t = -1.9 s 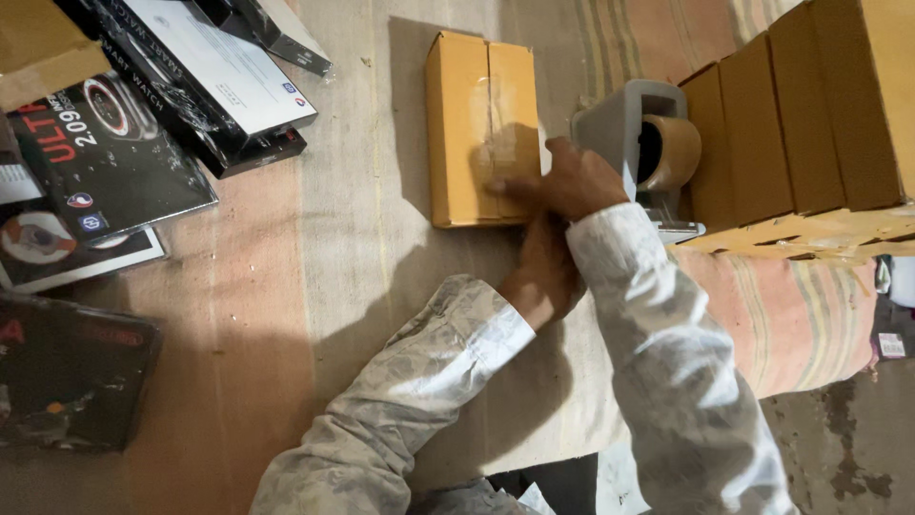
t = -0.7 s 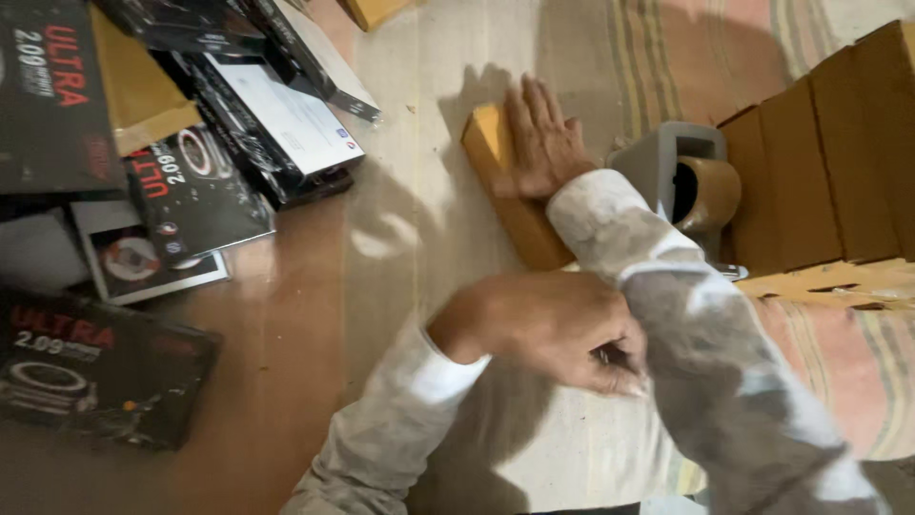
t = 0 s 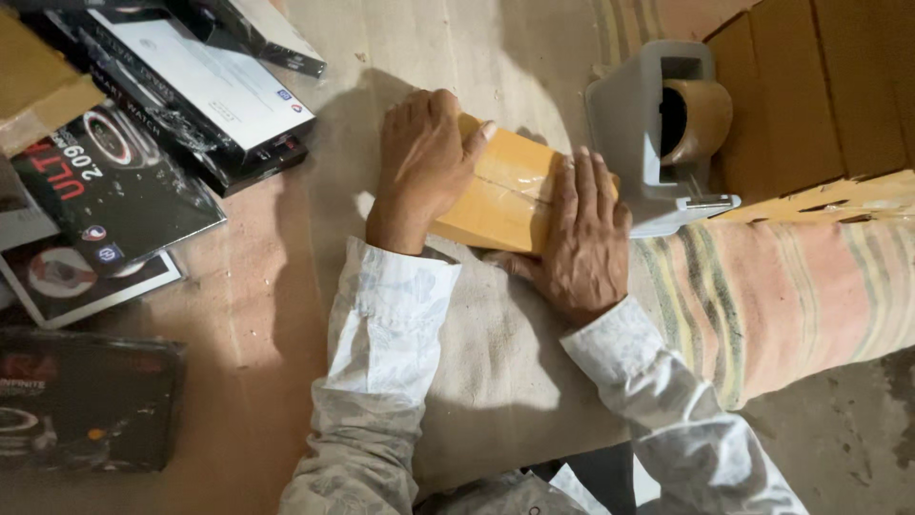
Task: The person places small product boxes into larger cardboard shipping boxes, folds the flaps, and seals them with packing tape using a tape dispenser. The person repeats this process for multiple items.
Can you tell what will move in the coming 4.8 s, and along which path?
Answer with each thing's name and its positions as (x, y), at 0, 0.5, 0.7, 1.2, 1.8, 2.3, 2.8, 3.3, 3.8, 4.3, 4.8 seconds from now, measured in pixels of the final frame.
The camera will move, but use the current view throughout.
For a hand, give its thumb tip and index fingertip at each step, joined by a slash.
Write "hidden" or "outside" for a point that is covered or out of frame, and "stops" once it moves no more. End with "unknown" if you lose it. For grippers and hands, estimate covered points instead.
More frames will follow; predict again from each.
taped brown cardboard box: (508, 189) (478, 146) (473, 145) (478, 143) (513, 77) (497, 130) (494, 139) (478, 167) (476, 128) (479, 88) (486, 120)
left hand: (488, 124)/(450, 113) (442, 99)/(407, 86) (462, 100)/(404, 96) (456, 99)/(411, 98) (477, 65)/(425, 21) (421, 82)/(404, 72) (456, 118)/(465, 70) (443, 103)/(392, 94) (402, 58)/(385, 74) (452, 69)/(382, 42) (449, 66)/(386, 43)
right hand: (487, 257)/(567, 152) (458, 109)/(481, 59) (487, 98)/(505, 72) (505, 92)/(529, 95) (558, 51)/(600, 47) (608, 85)/(600, 74) (469, 122)/(475, 78) (523, 106)/(546, 122) (555, 63)/(545, 58) (579, 68)/(575, 91) (510, 70)/(557, 36)

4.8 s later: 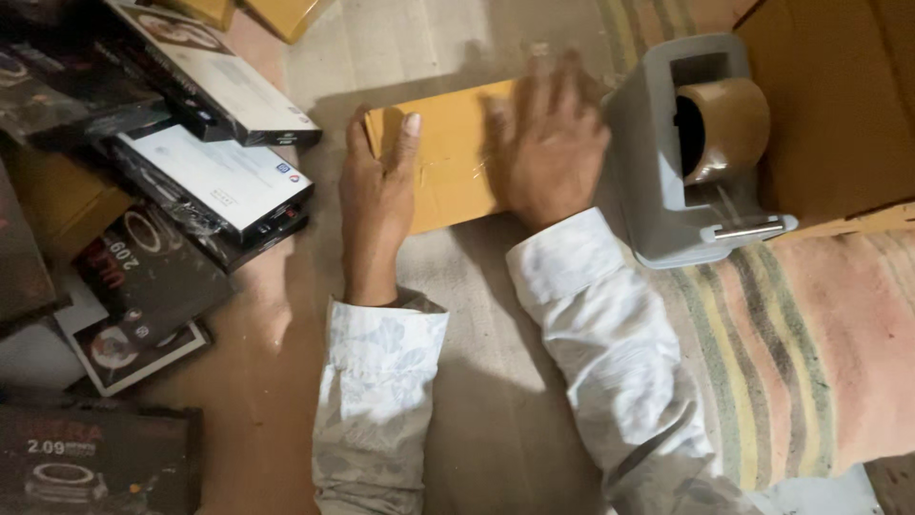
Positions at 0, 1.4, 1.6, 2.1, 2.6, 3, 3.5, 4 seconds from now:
taped brown cardboard box: (469, 154) (456, 186) (455, 186) (453, 189) (446, 185) (453, 180) (479, 219) outside
left hand: (413, 116)/(361, 101) (408, 138)/(370, 141) (428, 142)/(374, 140) (424, 157)/(345, 140) (414, 147)/(370, 127) (409, 137)/(364, 126) (410, 159)/(393, 117) (446, 155)/(442, 134)
right hand: (482, 101)/(531, 51) (490, 145)/(538, 90) (489, 143)/(528, 96) (453, 165)/(537, 99) (531, 127)/(569, 100) (518, 139)/(572, 111) (563, 315)/(610, 129) outside

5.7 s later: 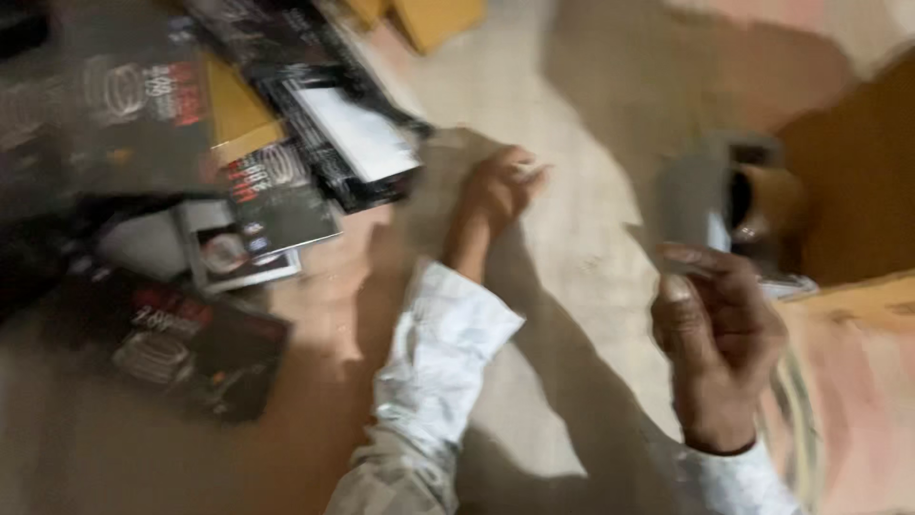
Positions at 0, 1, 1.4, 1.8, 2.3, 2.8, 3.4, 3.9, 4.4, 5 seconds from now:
open-ended brown cardboard box: (236, 107) (236, 107) (233, 84) (353, 122) (556, 134) (598, 146) (538, 188) (538, 205) (560, 226) (595, 222)
black ULTRA smartwatch box: (174, 343) (174, 343) (174, 343) (174, 343) (174, 343) (174, 343) (174, 343) (148, 339) (244, 255) (287, 159)
left hand: (540, 171)/(529, 164) (498, 138)/(501, 146) (503, 130)/(505, 147) (465, 130)/(479, 133) (531, 160)/(536, 125) (579, 156)/(556, 91) (592, 132)/(576, 144) (643, 195)/(620, 142) (662, 211)/(626, 180) (681, 227)/(642, 196)
right hand: (675, 276)/(680, 250) (318, 166)/(324, 142) (226, 97)/(236, 125) (469, 92)/(472, 96) (556, 180)/(537, 176) (687, 137)/(690, 129) (505, 239)/(521, 184) (220, 407)/(239, 295) (284, 243)/(309, 219) (354, 216)/(392, 171)

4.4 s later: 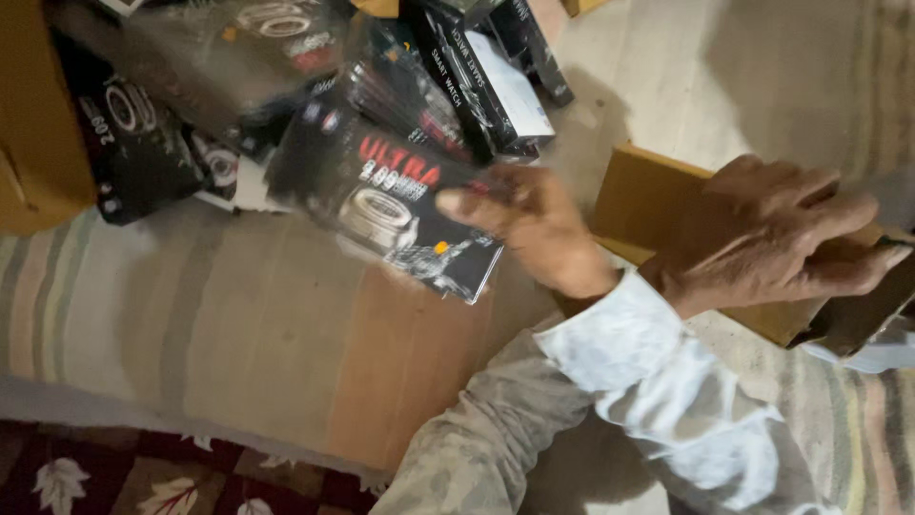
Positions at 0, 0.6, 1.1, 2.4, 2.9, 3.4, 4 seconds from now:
open-ended brown cardboard box: (729, 243) (778, 247) (741, 207) (737, 208) (738, 172) (841, 159) (871, 172)
black ULTRA smartwatch box: (389, 197) (453, 108) outside outside (795, 187) (886, 96) (893, 131)
left hand: (897, 261)/(841, 209) (905, 284)/(850, 232) (840, 160)/(804, 140) (897, 163)/(806, 174) (787, 73)/(739, 114) (820, 108)/(785, 49) (834, 132)/(855, 66)
right hand: (439, 198)/(456, 175) (504, 183)/(558, 142) outside outside (865, 240)/outside (851, 178)/outside (858, 206)/(907, 173)

